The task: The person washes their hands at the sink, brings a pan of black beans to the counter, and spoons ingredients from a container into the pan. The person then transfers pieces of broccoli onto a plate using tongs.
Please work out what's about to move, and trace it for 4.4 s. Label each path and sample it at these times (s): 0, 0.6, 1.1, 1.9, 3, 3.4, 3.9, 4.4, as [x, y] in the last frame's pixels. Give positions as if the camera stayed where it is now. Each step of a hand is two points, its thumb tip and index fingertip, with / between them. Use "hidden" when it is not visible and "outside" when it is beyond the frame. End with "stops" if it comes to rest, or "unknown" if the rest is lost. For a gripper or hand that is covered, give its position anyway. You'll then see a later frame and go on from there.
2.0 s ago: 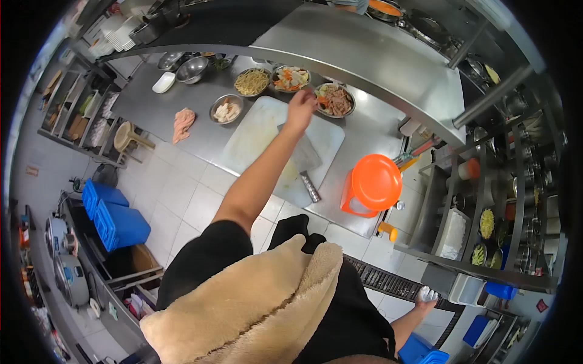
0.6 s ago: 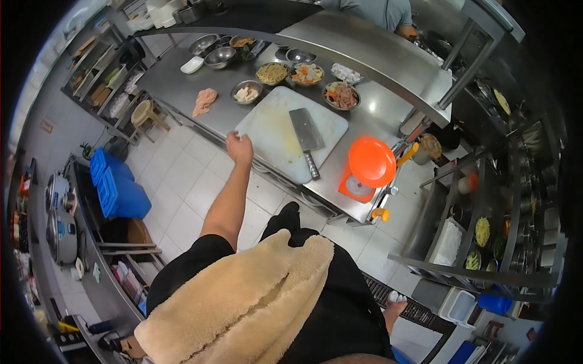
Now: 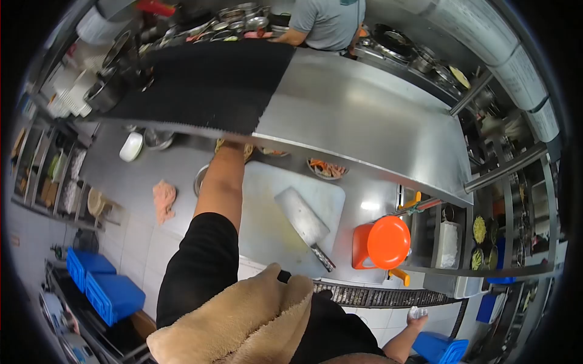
empty steel mixing bowl: hidden hidden [259, 155] [460, 321] [512, 304] [520, 303] [520, 318] [516, 336]
left hand: [251, 125]/[249, 117] [242, 117]/[241, 108] [259, 176]/[262, 170] [448, 333]/[452, 333] [511, 305]/[512, 306] [521, 302]/[521, 303] [521, 318]/[521, 319] [518, 334]/[517, 335]
right hand: [427, 310]/[425, 308] [426, 318]/[424, 315] [431, 321]/[431, 318] [455, 338]/[455, 335] [489, 345]/[490, 343] [485, 358]/[486, 356] [490, 360]/[491, 359] [500, 359]/[500, 357]

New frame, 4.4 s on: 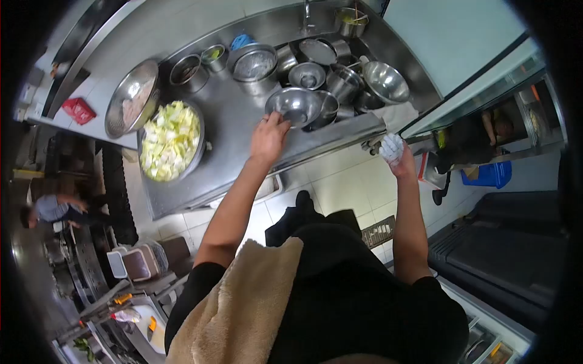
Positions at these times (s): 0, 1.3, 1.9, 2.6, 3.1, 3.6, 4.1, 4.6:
empty steel mixing bowl: [293, 107] [308, 75] stops
round steel pot: [254, 68] [254, 68] [254, 68] [254, 68] [254, 68] [254, 68] [254, 68] [266, 51]
left hand: [285, 130]/[289, 128] [293, 28]/[300, 30] [310, 23]/[316, 26] [299, 28]/[296, 31] [304, 27]/[308, 28] [294, 33]/[303, 31] [254, 44]/[245, 39] [249, 49]/[240, 52]
right hand: [401, 138]/[390, 135] [300, 30]/[295, 31] [309, 29]/[301, 36] [303, 28]/[298, 30] [299, 33]/[296, 35] [299, 33]/[295, 32] [298, 27]/[294, 29] [307, 22]/[304, 26]

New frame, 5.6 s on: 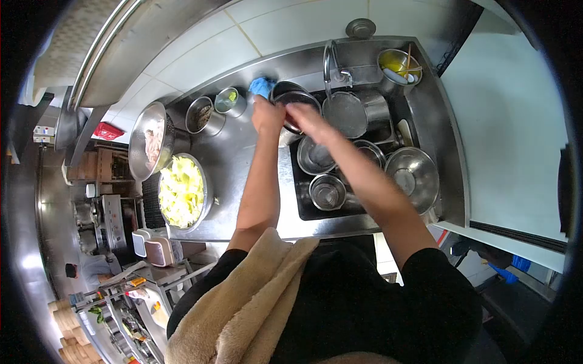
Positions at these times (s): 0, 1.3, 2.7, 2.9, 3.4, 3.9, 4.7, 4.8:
round steel pot: [293, 109] [266, 127] stops
left hand: [278, 103]/[262, 100] [306, 89]/[320, 90] [299, 170]/[301, 173] [285, 193]/[286, 197] [258, 242]/[260, 242] [286, 336]/[290, 334] [274, 331]/[274, 330] [259, 329]/[259, 328]
right hand: [287, 107]/[282, 113] [322, 81]/[322, 83] [344, 81]/[346, 78] [353, 84]/[352, 81] [357, 100]/[361, 92] [280, 172]/[275, 153] [154, 230]/[155, 221] [97, 207]/[100, 196]

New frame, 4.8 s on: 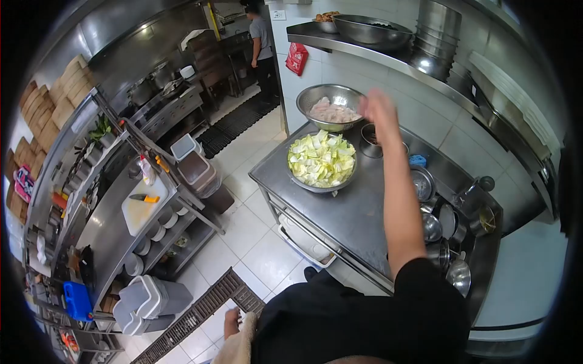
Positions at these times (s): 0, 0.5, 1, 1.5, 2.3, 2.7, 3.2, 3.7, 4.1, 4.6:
large pan of black beans: [372, 31] [361, 28] [357, 27] [289, 52] [136, 317] [107, 342] outside outside hidden hidden
left hand: [244, 316]/[242, 315] [256, 295]/[256, 298] [250, 311]/[251, 315] [214, 248]/[220, 249] [142, 337]/[145, 331] [124, 361]/[124, 358] outside outside unknown
right hand: [370, 93]/[366, 91] [383, 27]/[382, 29] [381, 30]/[376, 32] [334, 61]/[327, 65] [155, 307]/[154, 306] [111, 327]/[111, 328] [98, 351]/[100, 353] [88, 360]/[90, 361] outside unknown

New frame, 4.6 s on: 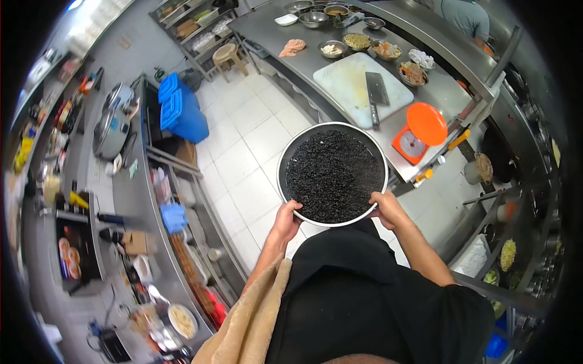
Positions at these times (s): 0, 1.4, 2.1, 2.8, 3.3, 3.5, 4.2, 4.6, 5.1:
large pan of black beans: [332, 174] [277, 34] stops
small steel bowl of white slices: [332, 49] [332, 49] [334, 50] [332, 33] stops
left hand: [298, 204]/[307, 197] [257, 41]/[263, 41] [326, 48]/[326, 53] [326, 35]/[329, 35] [324, 40]/[325, 42] [339, 39]/[335, 40] [436, 48]/[436, 42] [449, 45]/[445, 36] [437, 192]/[434, 190]
right hand: [370, 199]/[364, 190] [283, 36]/[286, 42] [351, 192]/[351, 194] [322, 243]/[321, 244] [356, 248]/[366, 253] [373, 276]/[375, 277] [454, 227]/[458, 231] [471, 204]/[472, 211] [477, 218]/[479, 227]

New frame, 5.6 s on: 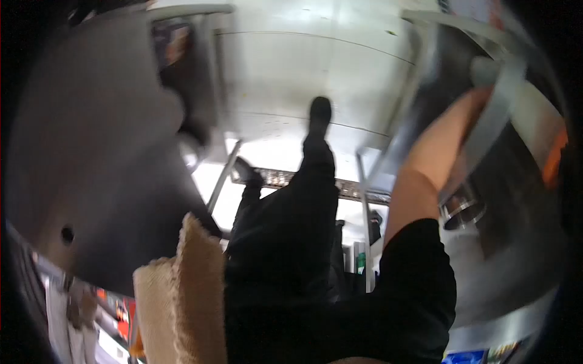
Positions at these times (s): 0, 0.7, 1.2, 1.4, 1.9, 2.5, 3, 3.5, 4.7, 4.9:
plastic jar with red lid and handle: hidden hidden [433, 115] [357, 214] outside outside [108, 319] [79, 282] [72, 275] [71, 273]
left hand: [421, 110]/[415, 90] [102, 261]/[98, 247] outside/[81, 363] [87, 363]/outside outside outside [97, 312]/[96, 307] [71, 278]/[71, 277] [57, 272]/[55, 262] [60, 267]/[63, 263]
right hand: [485, 83]/[494, 94] [486, 77]/[487, 78] [387, 126]/[395, 129] [400, 217]/[405, 211] outside outside [114, 324]/[113, 326] [83, 285]/[68, 281] [79, 285]/[66, 280] [78, 282]/[65, 277]

